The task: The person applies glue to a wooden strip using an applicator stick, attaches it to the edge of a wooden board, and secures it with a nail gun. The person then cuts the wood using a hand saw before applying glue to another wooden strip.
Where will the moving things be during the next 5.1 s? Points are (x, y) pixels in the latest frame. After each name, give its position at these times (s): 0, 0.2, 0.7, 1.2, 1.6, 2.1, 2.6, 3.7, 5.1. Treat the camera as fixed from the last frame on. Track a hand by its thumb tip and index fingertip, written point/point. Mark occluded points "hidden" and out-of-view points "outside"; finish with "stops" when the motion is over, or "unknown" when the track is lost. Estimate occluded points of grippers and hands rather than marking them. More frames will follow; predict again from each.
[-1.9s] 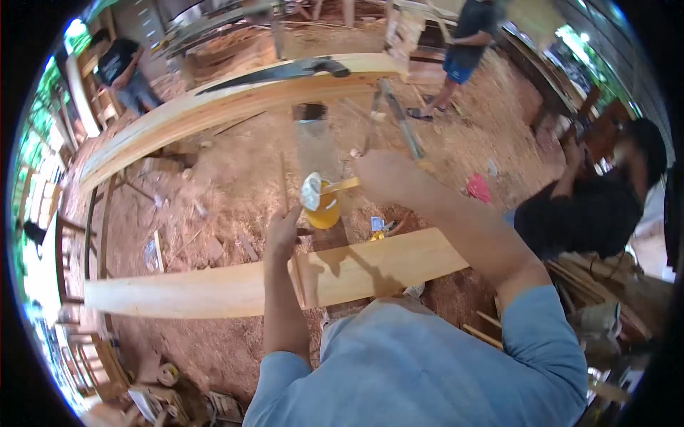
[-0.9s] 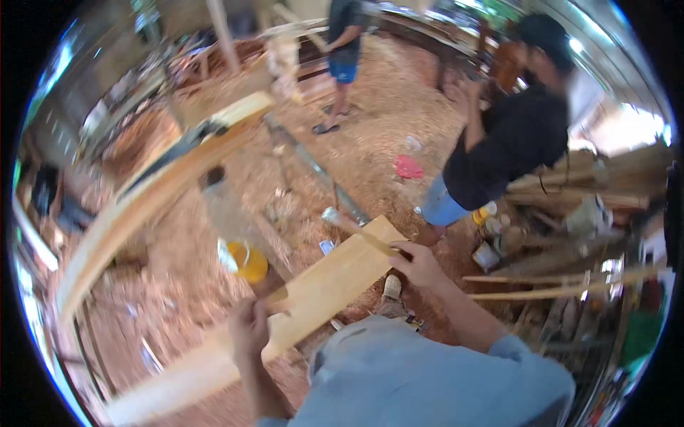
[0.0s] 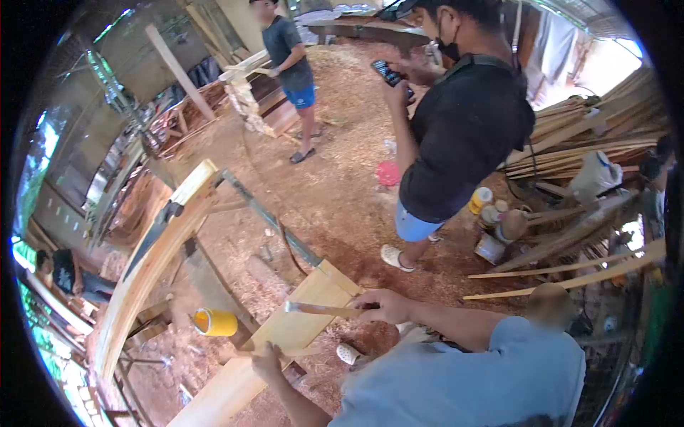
thin wooden strip: (275, 353) (285, 362) outside (207, 381) (206, 351) (164, 373) (193, 381) (211, 352) (237, 359)
wooden glue applicator stick: (329, 311) (341, 312) (334, 326) (298, 366) (274, 347) (293, 354) (265, 364) (279, 377) (276, 360)
left hand: (269, 342)/(261, 351) (275, 353)/(273, 359) (185, 426)/(193, 423) (167, 370)/(182, 367) (171, 326)/(194, 337) (128, 360)/(151, 360) (131, 337)/(141, 345) (169, 297)/(178, 286) (183, 301)/(187, 290)
right hand: (362, 315)/(352, 303) (372, 318)/(364, 315) (355, 327)/(339, 326) (319, 362)/(301, 360) (296, 348)/(277, 341) (301, 363)/(291, 355) (288, 368)/(266, 362) (318, 372)/(298, 364) (304, 358)/(292, 351)

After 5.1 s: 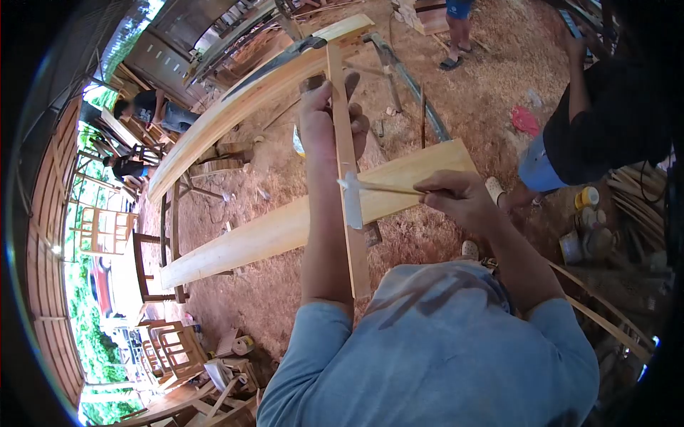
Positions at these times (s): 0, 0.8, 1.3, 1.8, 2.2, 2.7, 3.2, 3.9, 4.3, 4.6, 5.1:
thin wooden strip: (347, 171) (352, 170) (354, 163) (349, 162) (346, 166) (351, 167) (363, 172) (383, 181) (273, 217) (258, 249) (262, 227)
wooden glue applicator stick: (393, 189) (397, 206) (408, 208) (410, 241) (404, 233) (414, 283) (405, 172) (456, 252) (383, 129) (336, 100) (321, 107)
left hand: (326, 82)/(335, 76) (329, 83)/(340, 80) (327, 80)/(338, 77) (321, 85)/(333, 78) (317, 83)/(326, 80) (320, 84)/(333, 77) (338, 84)/(354, 79) (344, 100)/(357, 92) (231, 209)/(236, 205) (221, 250)/(227, 244) (221, 226)/(232, 216)
right hand: (426, 201)/(417, 187) (429, 214)/(420, 199) (438, 213)/(429, 199) (437, 232)/(425, 214) (440, 227)/(431, 213) (452, 259)/(438, 250) (441, 183)/(433, 172) (483, 224)/(471, 219) (402, 129)/(398, 122) (332, 101)/(335, 96) (325, 87)/(330, 87)

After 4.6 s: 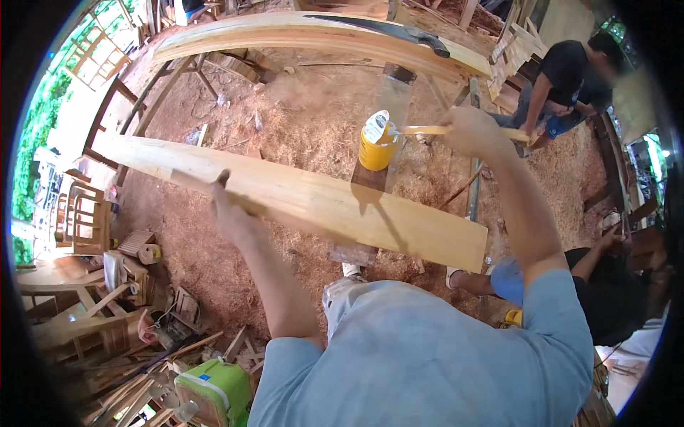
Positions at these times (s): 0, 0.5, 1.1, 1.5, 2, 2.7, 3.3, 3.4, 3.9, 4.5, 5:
thin wooden strip: (260, 209) (282, 188) (525, 213) (525, 225) (488, 214) (471, 218) (474, 213) (478, 214) stops
wooden glue applicator stick: (449, 130) (413, 117) stops
left hand: (215, 183)/(225, 179) (234, 156)/(253, 151) (547, 195)/(540, 196) (538, 193)/(521, 184) (445, 240)/(446, 222) (474, 278)/(471, 265) (468, 273)/(466, 275) (467, 275)/(466, 275) (461, 272)/(463, 269) (457, 273)/(467, 266) (479, 234)/(475, 223)
right hand: (447, 129)/(448, 125) (479, 131)/(478, 132) (515, 228)/(522, 216) (536, 204)/(525, 208) (491, 189)/(487, 189) (472, 189)/(468, 192) (475, 196)/(471, 198) (481, 210)/(474, 210) (471, 252)/(465, 252) stops

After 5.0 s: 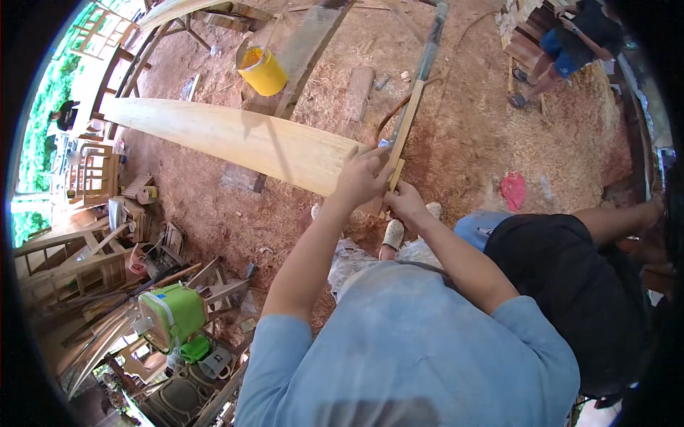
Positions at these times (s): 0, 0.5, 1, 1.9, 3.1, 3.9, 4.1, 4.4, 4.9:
left hand: (388, 166)/(388, 152) (361, 205)/(375, 182) (362, 185)/(359, 186) (377, 190)/(380, 158) (377, 203)/(374, 184) (399, 173)/(376, 158) (397, 176)/(376, 160) (397, 176)/(376, 163) (399, 176)/(381, 161)
right hand: (382, 192)/(380, 188) (381, 190)/(381, 186) (378, 191)/(380, 188) (377, 189)/(378, 186) (400, 202)/(399, 204) (383, 177)/(387, 176) (384, 186)/(386, 183) (377, 206)/(377, 200) (379, 207)/(381, 199)

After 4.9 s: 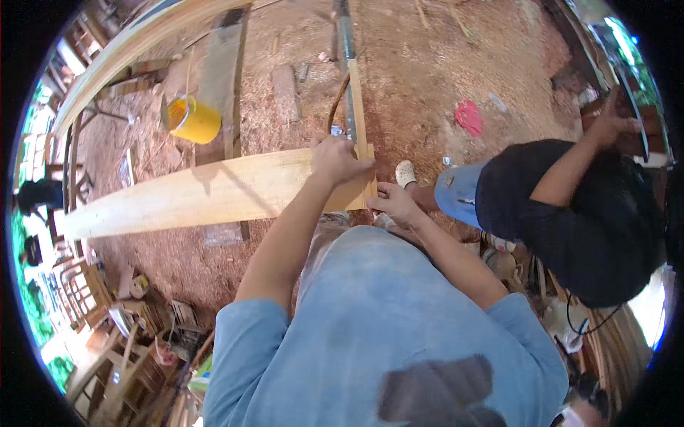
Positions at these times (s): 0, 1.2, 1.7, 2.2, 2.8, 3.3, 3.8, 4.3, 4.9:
left hand: (372, 161)/(348, 154) (366, 169)/(369, 153) (361, 185)/(368, 168) (364, 186)/(369, 172) (365, 183)/(366, 171) (364, 181)/(369, 169) (365, 185)/(366, 176) (371, 210)/(365, 189) (368, 214)/(368, 187)
right hand: (366, 198)/(363, 189) (369, 202)/(374, 190) (363, 204)/(369, 197) (370, 208)/(372, 203) (367, 209)/(360, 198) (367, 207)/(356, 194) (372, 207)/(362, 192) (391, 208)/(395, 198) (377, 189)/(377, 182)

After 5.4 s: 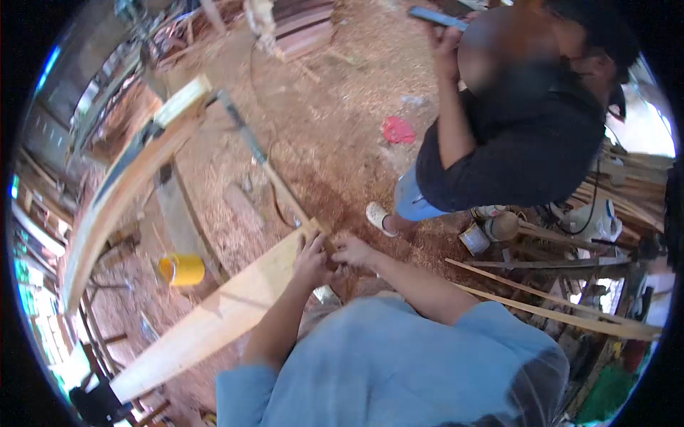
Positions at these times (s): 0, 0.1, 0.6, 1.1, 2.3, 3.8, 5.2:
left hand: (340, 270)/(331, 250) (338, 268)/(329, 251) (337, 264)/(326, 257) (343, 271)/(333, 263) (320, 234)/(302, 237) (326, 239)/(306, 242) (329, 239)/(303, 238)
right hand: (330, 257)/(329, 253) (328, 256)/(328, 251) (330, 257)/(325, 247) (334, 256)/(329, 249) (332, 259)/(324, 247) (330, 261)/(344, 259) (327, 255)/(346, 269)

